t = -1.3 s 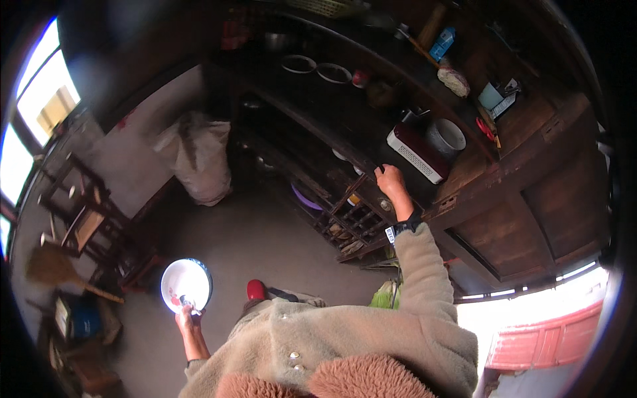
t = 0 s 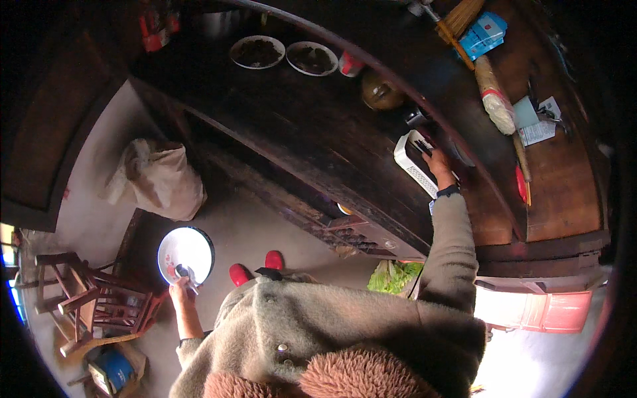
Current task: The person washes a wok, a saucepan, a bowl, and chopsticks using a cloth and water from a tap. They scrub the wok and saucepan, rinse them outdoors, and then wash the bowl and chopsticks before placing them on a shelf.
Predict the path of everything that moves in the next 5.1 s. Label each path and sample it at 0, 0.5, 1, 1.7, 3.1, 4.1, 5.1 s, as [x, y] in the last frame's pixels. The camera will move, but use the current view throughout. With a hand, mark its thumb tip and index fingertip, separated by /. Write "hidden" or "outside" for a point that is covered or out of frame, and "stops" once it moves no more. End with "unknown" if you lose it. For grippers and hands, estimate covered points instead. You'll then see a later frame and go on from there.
white enamel bowl with blue rim: [186, 257] [192, 251] [205, 253] [177, 266] [397, 170] [401, 172] hidden
metal spoon: [186, 278] [190, 275] [201, 275] [216, 288] [219, 337] [223, 338] [221, 327]
maroon chopstick box lid: [438, 151] [440, 165] stops
left hand: [185, 277]/[182, 269] [189, 272]/[185, 262] [196, 272]/[189, 255] [197, 274]/[204, 273] [217, 334]/[218, 333] [221, 334]/[223, 334] [219, 324]/[221, 323]
right hand: [422, 155]/[429, 150] [372, 177]/[366, 164] [219, 247]/[212, 234] [198, 269]/[176, 256] [397, 174]/[409, 171] [399, 178]/[401, 162] [365, 158]/[370, 149]

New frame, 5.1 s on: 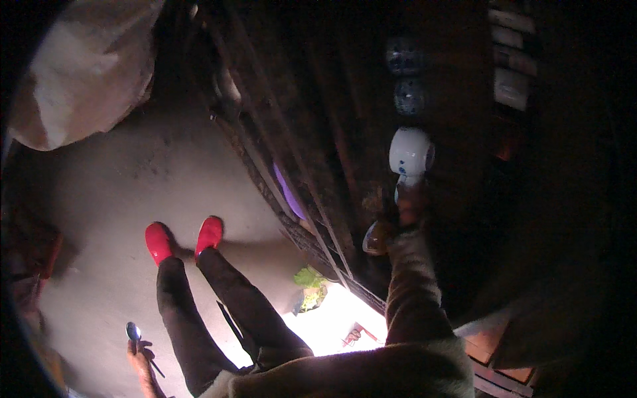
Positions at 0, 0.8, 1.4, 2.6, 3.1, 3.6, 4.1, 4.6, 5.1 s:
metal spoon: [140, 344] outside [564, 326] hidden hidden hidden hidden hidden hidden
left hand: [137, 340]/[139, 337] outside [122, 326]/[108, 314] [193, 334]/[176, 307] [221, 341]/[215, 317] [268, 387]/[282, 379] [278, 396]/[289, 387] outside outside
right hand: [408, 184]/[422, 179] [476, 381]/[483, 380] [560, 340]/[565, 337] [536, 376]/[546, 373] outside outside outside outside outside

